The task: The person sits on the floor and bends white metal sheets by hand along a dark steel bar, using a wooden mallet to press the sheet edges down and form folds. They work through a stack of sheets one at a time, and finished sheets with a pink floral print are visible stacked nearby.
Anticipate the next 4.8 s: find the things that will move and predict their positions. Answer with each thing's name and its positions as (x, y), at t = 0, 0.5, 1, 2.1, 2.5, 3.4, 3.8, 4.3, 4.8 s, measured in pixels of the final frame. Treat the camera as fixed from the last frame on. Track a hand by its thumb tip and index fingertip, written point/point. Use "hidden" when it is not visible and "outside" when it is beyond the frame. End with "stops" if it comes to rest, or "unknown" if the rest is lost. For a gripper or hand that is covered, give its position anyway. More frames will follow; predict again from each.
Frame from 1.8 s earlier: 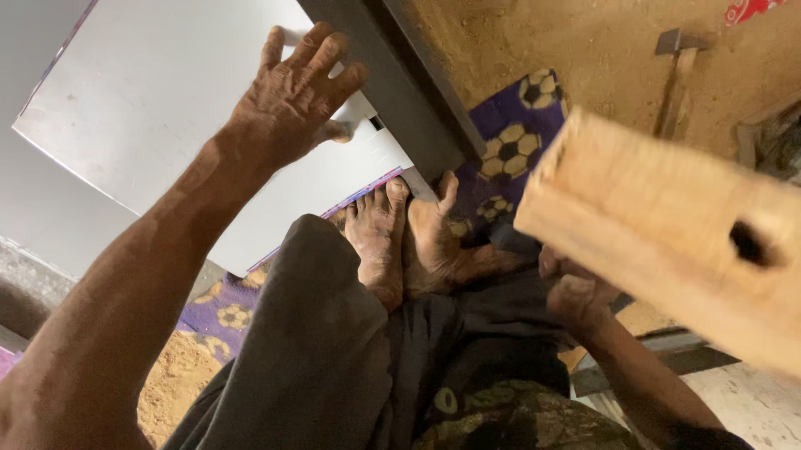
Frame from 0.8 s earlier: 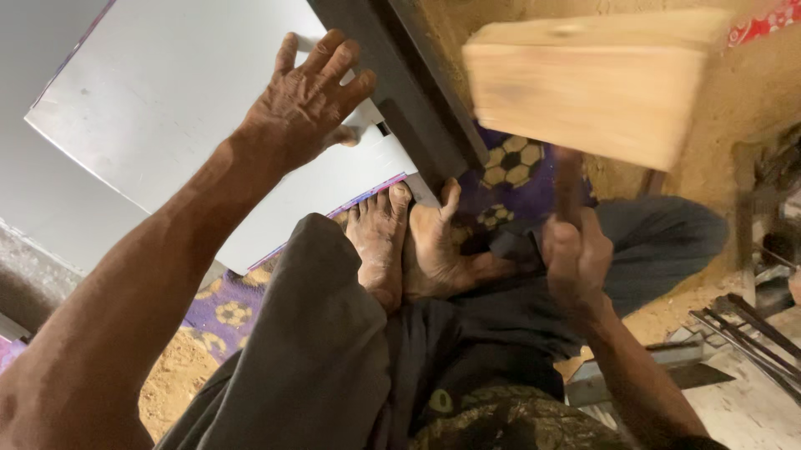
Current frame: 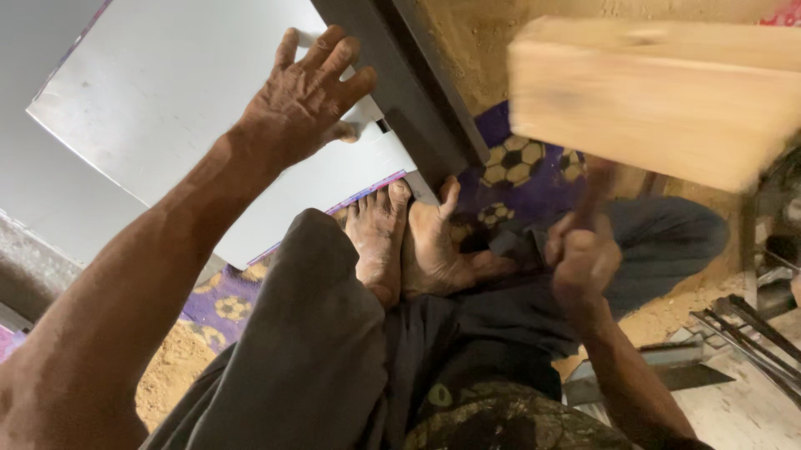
wooden mallet: (651, 106) (712, 76) (788, 132) (463, 145) (500, 96) (601, 66) (551, 65) outside outside
white notched metal sheet: (218, 103) (219, 102) (225, 107) (231, 98) (242, 91) (233, 107) (236, 100) (252, 110) (265, 116)
left hand: (354, 138)/(372, 75) (357, 136)/(373, 75) (354, 141)/(371, 82) (375, 132)/(395, 72) (384, 122)/(404, 59) (372, 134)/(388, 74) (373, 131)/(383, 72) outside outside
right hand: (578, 234)/(561, 236) (600, 231)/(570, 236) (645, 249)/(593, 238) (542, 239)/(560, 233) (551, 217)/(562, 217) (571, 193)/(546, 216) (546, 193)/(532, 213) (484, 118)/(480, 130) (462, 25)/(454, 67)

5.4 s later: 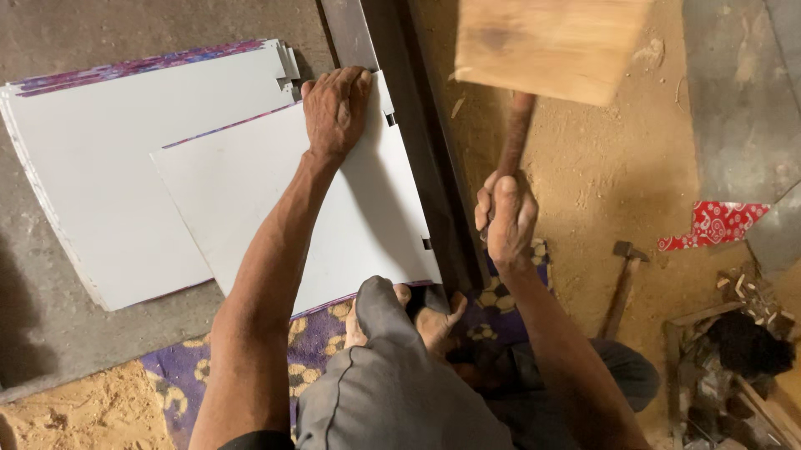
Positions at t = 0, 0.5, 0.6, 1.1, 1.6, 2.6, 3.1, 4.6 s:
wooden mallet: (544, 50) (418, 56) (487, 29) (671, 53) (671, 53) (495, 68) (751, 194) outside
white notched metal sheet: (300, 198) (300, 197) (301, 196) (301, 200) (301, 198) (300, 196) (300, 197) (275, 196)
left hand: (366, 70)/(367, 73) (367, 68)/(367, 72) (368, 70)/(368, 74) (368, 69)/(364, 76) (366, 71)/(362, 82) (378, 68)/(360, 85) (381, 71)/(366, 87) (373, 91)/(340, 57)
right hand: (509, 178)/(488, 188) (487, 159)/(482, 162) (500, 164)/(490, 175) (550, 179)/(524, 183) (544, 167)/(512, 179) (477, 177)/(465, 201) (557, 260)/(536, 252) (620, 345)/(575, 328)

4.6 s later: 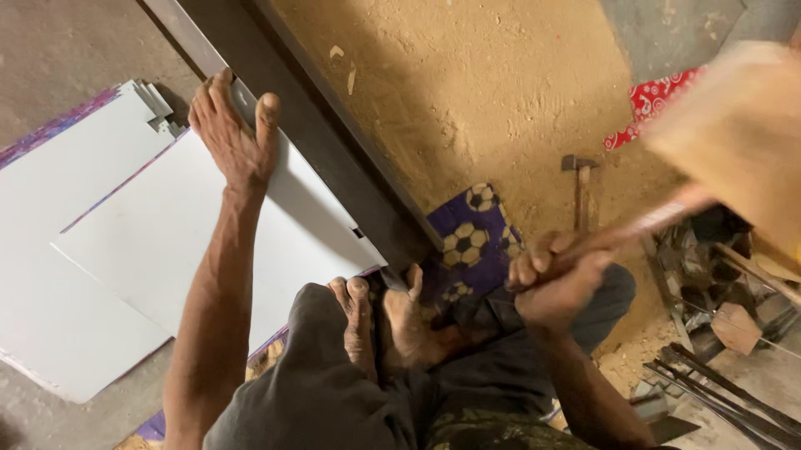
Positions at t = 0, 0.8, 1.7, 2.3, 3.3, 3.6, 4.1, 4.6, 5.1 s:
wooden mallet: (738, 138) (654, 103) (492, 34) (381, 79) (371, 165) (342, 172) (356, 172) (387, 165) (400, 169)
white notched metal sheet: (219, 231) (223, 231) (228, 226) (226, 224) (226, 221) (225, 200) (217, 202) (227, 213) (224, 215)
left hand: (272, 93)/(228, 68) (278, 98)/(233, 69) (257, 92)/(240, 68) (257, 92)/(241, 68) (310, 319)/(303, 279) (305, 269)/(310, 226) (321, 229)/(329, 188) (355, 230)/(357, 188) (358, 228)/(373, 182)
right hand: (587, 260)/(544, 258) (506, 213)/(480, 221) (465, 174)/(448, 197) (423, 187)/(423, 211) (368, 231)/(372, 230) (343, 240)/(345, 238) (345, 234)/(350, 231) (412, 225)/(419, 209) (453, 255)/(454, 262)

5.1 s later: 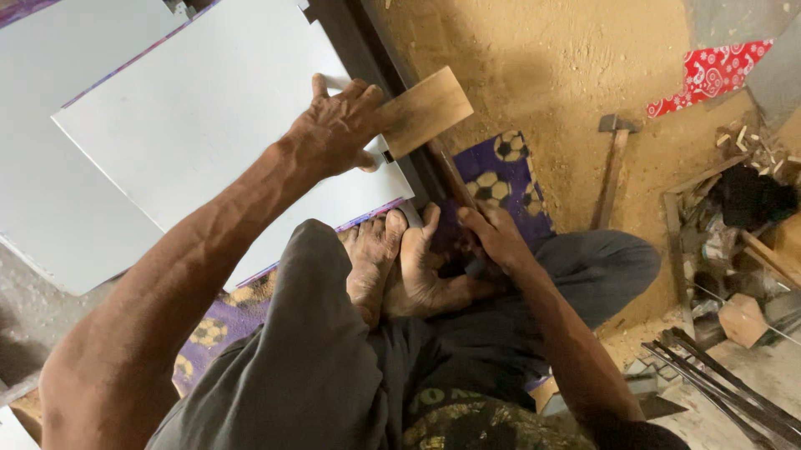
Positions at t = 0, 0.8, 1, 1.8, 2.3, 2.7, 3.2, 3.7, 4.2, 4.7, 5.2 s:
wooden mallet: (423, 114) (464, 177) (513, 212) (625, 207) (536, 150) (530, 156) (592, 139) (479, 148) (625, 120) (448, 162) (574, 126)
left hand: (373, 169)/(393, 122) (372, 162)/(375, 124) (373, 163)/(376, 122) (378, 162)/(382, 124) (377, 161)/(380, 122) (375, 160)/(378, 122) (371, 168)/(368, 120) (376, 177)/(368, 118) (376, 176)/(368, 116) (375, 179)/(366, 121) (380, 177)/(373, 123)
right hand: (466, 211)/(465, 220) (496, 273)/(492, 281) (520, 294)/(511, 292) (551, 294)/(536, 281) (527, 268)/(520, 266) (526, 264)/(517, 269) (554, 257)/(531, 264) (517, 256)/(510, 263) (554, 245)/(525, 258) (507, 246)/(494, 262) (524, 235)/(508, 240)

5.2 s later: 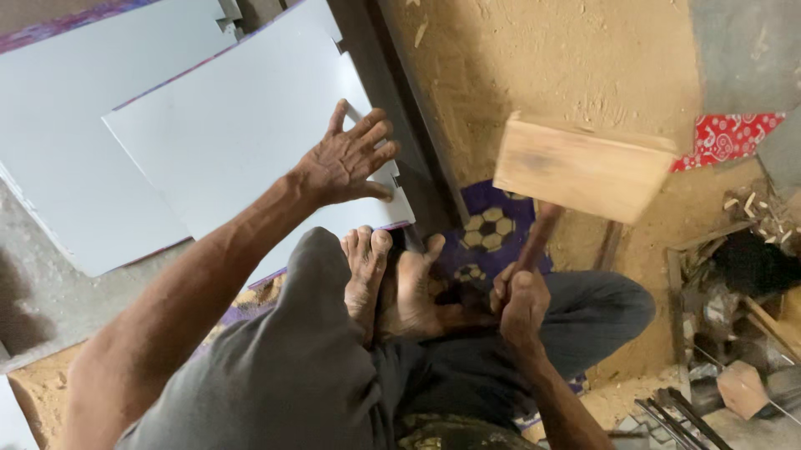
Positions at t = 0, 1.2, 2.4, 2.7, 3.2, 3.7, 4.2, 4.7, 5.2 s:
wooden mallet: (582, 172) (411, 10) outside outside outside outside (780, 236) (422, 135) (480, 167)
white notched metal sheet: (263, 140) (283, 159) (281, 159) (280, 159) (279, 162) (285, 161) (286, 160) (282, 163) (269, 159)
left hand: (390, 198)/(390, 147) (335, 22)/(339, 25) (326, 13)/(330, 25) (327, 17)/(326, 32) (320, 19)/(323, 40) (329, 9)/(326, 35) (343, 9)/(333, 44) (337, 10)/(326, 47) (311, 0)/(303, 29)
right hand: (523, 272)/(508, 275) (461, 125)/(451, 155) (544, 130)/(514, 133) (463, 116)/(463, 152) (491, 111)/(462, 136) (465, 129)/(459, 156) (534, 223)/(517, 207) (491, 233)/(490, 214) (490, 260)/(487, 266)

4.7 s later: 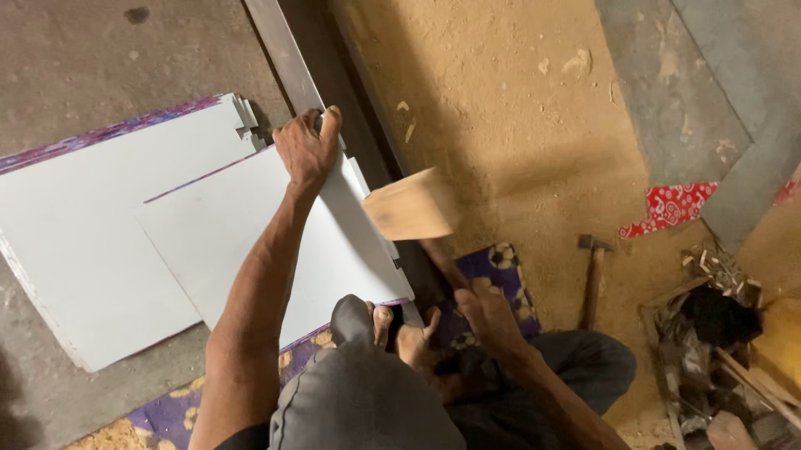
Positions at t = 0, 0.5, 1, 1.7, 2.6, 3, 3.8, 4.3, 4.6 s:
wooden mallet: (412, 207) (465, 234) (636, 183) (507, 213) (552, 218) (416, 181) (449, 140) (398, 177) (428, 235)
white notched metal sheet: (280, 238) (268, 235) (272, 233) (267, 230) (262, 230) (263, 229) (263, 230) (269, 231) (272, 229)
left hand: (335, 107)/(323, 134) (312, 100)/(302, 120) (315, 148)/(298, 126) (309, 147)/(291, 125) (306, 150)/(288, 126) (305, 152)/(288, 128) (309, 150)/(295, 127) (327, 145)/(312, 124) (387, 218)/(386, 204)
right hand: (482, 298)/(479, 278) (482, 322)/(479, 328) (531, 296)/(505, 285) (482, 319)/(465, 320) (502, 302)/(479, 317) (472, 274)/(455, 294) (450, 247)/(441, 271) (443, 257)/(443, 286) (457, 317)/(450, 332)

